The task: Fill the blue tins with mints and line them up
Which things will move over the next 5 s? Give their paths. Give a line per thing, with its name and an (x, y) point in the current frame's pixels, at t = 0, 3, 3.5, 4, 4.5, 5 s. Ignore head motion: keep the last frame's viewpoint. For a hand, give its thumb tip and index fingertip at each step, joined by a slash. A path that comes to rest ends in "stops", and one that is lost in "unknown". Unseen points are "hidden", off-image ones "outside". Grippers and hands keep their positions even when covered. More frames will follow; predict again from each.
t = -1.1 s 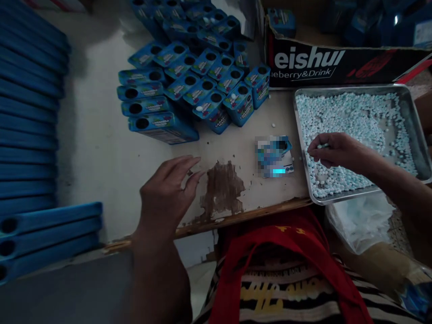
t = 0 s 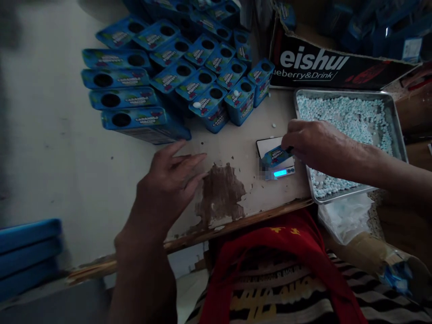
blue mint tin: (240, 100) (240, 100) (240, 100) (240, 100) (283, 149) (277, 150)
left hand: (200, 169)/(204, 157) (139, 194)/(126, 164) (249, 167)/(251, 151) (256, 167)/(256, 150) (287, 146)/(287, 146) (282, 159)/(283, 134)
right hand: (293, 145)/(288, 156) (332, 157)/(332, 145) (315, 138)/(317, 140) (302, 147)/(302, 140) (326, 151)/(320, 145) (317, 131)/(315, 130)

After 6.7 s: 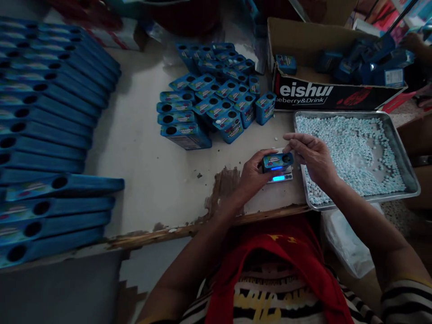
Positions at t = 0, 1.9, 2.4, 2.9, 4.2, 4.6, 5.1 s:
blue mint tin: (277, 162) (57, 143) (77, 170) stops
blue mint tin: (229, 124) (239, 127) (277, 155) (277, 155) hidden (276, 153) (318, 155)
handful of mints: hidden hidden hidden hidden (306, 153) (320, 158) (321, 165)
left hand: (284, 170)/(276, 153) (68, 130)/(43, 118) (133, 168)/(126, 150) (254, 153)/(249, 147) (307, 141)/(313, 138) (274, 166)/(260, 142) (301, 148)/(312, 147)
right hand: (285, 140)/(282, 138) (250, 126)/(253, 125) (285, 158)/(285, 157) (326, 158)/(328, 157) (301, 134)/(305, 140) (309, 148)/(310, 147) (318, 150)/(321, 156)

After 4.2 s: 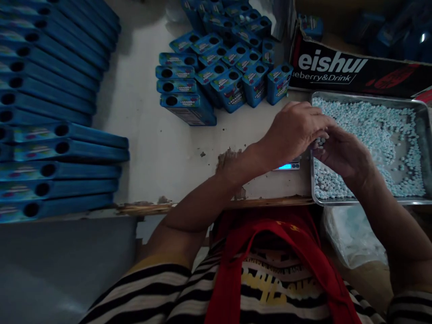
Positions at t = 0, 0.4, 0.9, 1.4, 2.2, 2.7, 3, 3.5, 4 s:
blue mint tin: hidden (285, 139) (335, 147) (309, 134) (280, 144) (280, 144) (290, 143) (46, 74) hidden
blue mint tin: (187, 108) (187, 108) (187, 108) (187, 108) (187, 108) (187, 108) (187, 108) (187, 108) (196, 118)
handful of mints: (320, 142) (334, 150) (333, 158) (335, 158) (317, 145) (319, 144) (311, 143) hidden hidden
left hand: (323, 129)/(331, 125) (281, 153)/(268, 124) (315, 136)/(328, 136) (300, 144)/(290, 128) (229, 148)/(218, 134) (252, 162)/(251, 148) (291, 156)/(292, 135) (55, 80)/(42, 49) (117, 113)/(114, 95)
right hand: (317, 119)/(321, 127) (324, 137)/(325, 136) (333, 141)/(335, 148) (335, 146)/(330, 147) (308, 137)/(311, 138) (310, 136)/(312, 136) (305, 131)/(305, 130) (191, 92)/(196, 99) (202, 120)/(199, 119)

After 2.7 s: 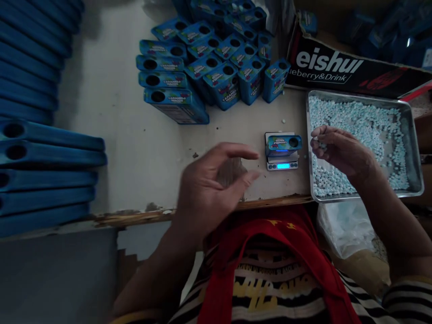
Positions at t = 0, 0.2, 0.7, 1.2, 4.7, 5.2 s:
blue mint tin: (284, 144) (289, 143) outside hidden (17, 108) (17, 108)
blue mint tin: (175, 104) (175, 104) (175, 104) (186, 116) (286, 141) (286, 141)
left hand: (254, 164)/(253, 149) (289, 155)/(291, 134) outside (87, 110)/(82, 87) outside/(115, 1) unknown
right hand: (310, 136)/(312, 135) (306, 131)/(305, 129) (183, 88)/(187, 95) (194, 118)/(189, 117) outside unknown

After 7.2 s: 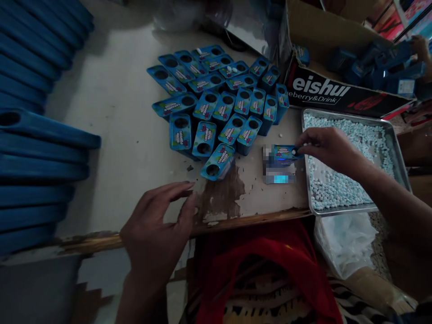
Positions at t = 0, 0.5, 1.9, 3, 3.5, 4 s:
left hand: (193, 196)/(192, 185) (186, 193)/(164, 178) (227, 181)/(201, 161) (224, 182)/(195, 162) (207, 205)/(195, 203) (213, 198)/(201, 198)
right hand: (300, 151)/(296, 149) (327, 154)/(330, 150) (313, 138)/(317, 133) (311, 139)/(304, 124) (331, 191)/(341, 169) (331, 151)/(332, 159)

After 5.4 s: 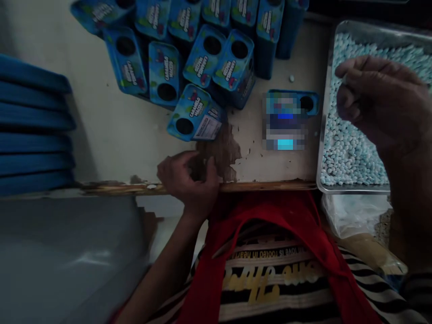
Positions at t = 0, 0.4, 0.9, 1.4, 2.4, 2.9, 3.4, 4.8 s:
left hand: (211, 161)/(197, 156) (212, 161)/(202, 156) (214, 162)/(203, 156) (212, 160)/(203, 156) (212, 163)/(208, 161) (207, 158)/(205, 159) stops
right hand: (337, 78)/(336, 79) (312, 108)/(304, 104) (364, 64)/(370, 53) (352, 110)/(355, 116) (322, 89)/(312, 85) (322, 166)/(318, 147) (356, 125)/(362, 129) (351, 116)/(353, 107)

